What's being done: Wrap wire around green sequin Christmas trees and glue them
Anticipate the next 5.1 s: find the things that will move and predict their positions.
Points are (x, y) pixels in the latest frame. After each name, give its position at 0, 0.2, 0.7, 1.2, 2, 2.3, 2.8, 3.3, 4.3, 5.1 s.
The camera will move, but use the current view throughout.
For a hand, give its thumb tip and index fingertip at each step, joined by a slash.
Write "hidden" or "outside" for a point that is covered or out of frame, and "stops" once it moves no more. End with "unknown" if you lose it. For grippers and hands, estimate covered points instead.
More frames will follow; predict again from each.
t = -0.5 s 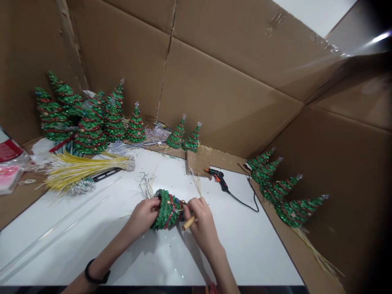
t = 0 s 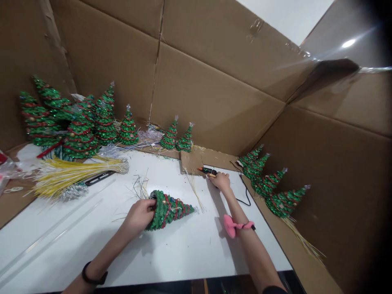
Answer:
black and orange hot glue gun: (211, 172) (211, 172) (213, 167) (223, 158) (189, 184) (189, 184) (188, 185) (187, 186) (217, 170) (218, 172)
wooden-handled awl: (211, 176) (212, 177) (213, 173) (224, 168) (202, 192) (202, 191) (200, 192) (200, 192) hidden (191, 218)
left hand: (153, 212)/(157, 216) (155, 213)/(157, 217) (156, 214)/(160, 218) (157, 214)/(159, 218) (158, 213)/(161, 219) (163, 213)/(167, 216) (162, 212)/(166, 216) (164, 214)/(170, 212) (160, 218)/(167, 221) (166, 216)/(168, 218)
right hand: (211, 174)/(217, 174) (210, 177)/(217, 177) (213, 173)/(219, 170) (220, 164)/(227, 162) (192, 188)/(195, 179) (192, 187)/(194, 178) (192, 188)/(193, 180) (192, 189)/(192, 181) (217, 174)/(222, 175) (184, 205)/(180, 199)

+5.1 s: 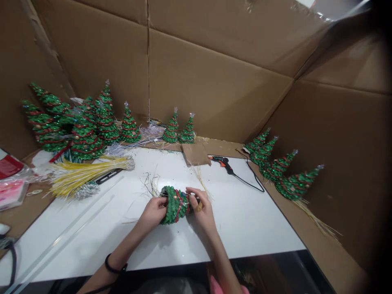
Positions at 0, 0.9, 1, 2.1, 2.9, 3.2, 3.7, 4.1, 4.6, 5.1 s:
wooden-handled awl: (199, 207) (198, 208) (198, 208) (196, 206) (228, 224) (228, 227) (226, 221) (225, 217) (224, 205) (221, 205)
left hand: (175, 207)/(177, 209) (174, 208)/(177, 208) (174, 208)/(177, 208) (177, 207)/(180, 208) (178, 211)/(177, 215) (178, 210)/(178, 213) (174, 213)/(179, 214) (181, 198)/(176, 216) (179, 201)/(168, 213) (180, 201)/(172, 216)
right hand: (191, 195)/(187, 190) (185, 198)/(183, 194) (185, 198)/(183, 194) (184, 200)/(183, 195) (216, 203)/(207, 214) (215, 206)/(204, 215) (212, 202)/(199, 210) (212, 198)/(199, 209) (209, 191)/(205, 205) (206, 190)/(207, 208)

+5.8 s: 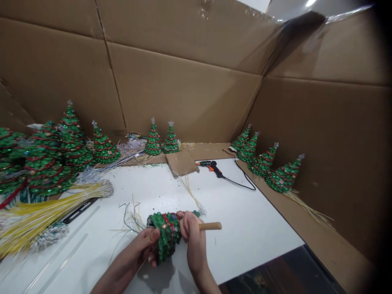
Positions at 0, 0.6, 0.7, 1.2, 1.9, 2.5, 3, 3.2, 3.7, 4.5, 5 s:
wooden-handled awl: (207, 226) (207, 228) (207, 228) (205, 226) (203, 227) (299, 267) (214, 257) (211, 260) (212, 280) (212, 287) (211, 284)
left hand: (162, 229)/(156, 247) (162, 227)/(160, 242) (164, 228)/(160, 240) (163, 226)/(161, 240) (162, 227)/(159, 238) (160, 229)/(151, 245) (155, 220)/(145, 237) (157, 220)/(145, 239) (158, 223)/(147, 245) (165, 224)/(151, 242) (162, 227)/(150, 247)
right hand: (190, 210)/(187, 230) (192, 212)/(188, 227) (191, 211)/(189, 231) (188, 210)/(188, 230) (188, 211)/(188, 232) (269, 224)/(258, 242) (200, 232)/(194, 234) (197, 236)/(191, 240) (192, 253)/(189, 267) (195, 260)/(193, 273) (194, 259)/(191, 271)

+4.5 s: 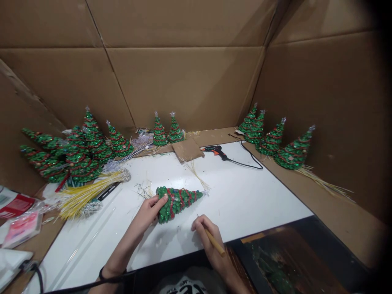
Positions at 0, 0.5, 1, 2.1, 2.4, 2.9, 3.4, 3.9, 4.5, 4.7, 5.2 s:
wooden-handled awl: (212, 239) (211, 238) (189, 219) (190, 218) (210, 214) (220, 227) (209, 227) (203, 228) (197, 227) stops
left hand: (171, 194)/(161, 209) (169, 197)/(161, 212) (170, 199)/(163, 212) (171, 202)/(171, 210) (174, 208)/(174, 212) (156, 205)/(163, 205) (168, 203)/(165, 212) (167, 202)/(163, 214) (168, 203)/(167, 213) (169, 204)/(171, 212) (173, 211)/(172, 219)
right hand: (197, 221)/(197, 231) (196, 220)/(195, 230) (175, 210)/(177, 193) (176, 210)/(177, 195) (197, 199)/(191, 191) (207, 207)/(198, 206) (196, 209)/(188, 209) (189, 210)/(181, 212) (179, 212)/(170, 218) (181, 212)/(170, 219) (181, 218)/(182, 227)

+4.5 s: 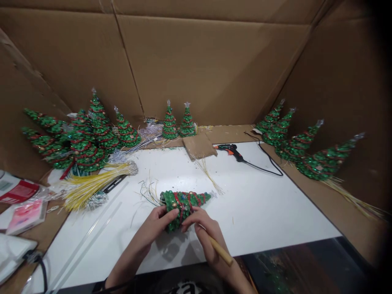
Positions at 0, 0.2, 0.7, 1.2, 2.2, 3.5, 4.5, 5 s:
green sequin Christmas tree: (182, 206) (182, 206) (182, 207) (184, 208) (182, 207) (180, 207) (138, 143) (97, 80)
wooden-handled awl: (217, 247) (218, 246) (220, 248) (229, 247) (201, 224) (202, 226) hidden hidden
left hand: (181, 209)/(179, 219) (182, 211)/(182, 217) (185, 218)/(183, 225) (186, 219)/(184, 224) (143, 219)/(139, 227) (171, 224)/(169, 186) unknown
right hand: (195, 224)/(184, 230) (197, 224)/(184, 230) (197, 230)/(198, 242) (203, 230)/(205, 244) (182, 219)/(187, 193) (189, 215)/(192, 194) unknown

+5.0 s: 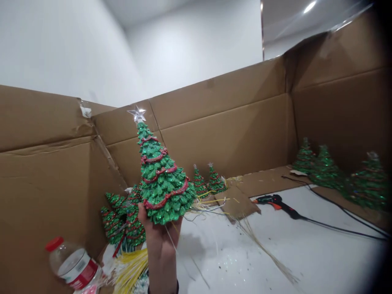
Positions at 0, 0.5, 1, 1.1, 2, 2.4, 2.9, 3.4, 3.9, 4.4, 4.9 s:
green sequin Christmas tree: (161, 180) (165, 179) (184, 187) (187, 189) outside outside outside outside outside outside outside
wooden-handled awl: hidden (294, 279) (276, 234) (270, 231) outside outside outside outside outside outside outside
left hand: (136, 202)/(150, 184) (147, 197)/(166, 179) (171, 193)/(194, 190) (175, 194)/(198, 191) outside outside outside outside outside outside outside

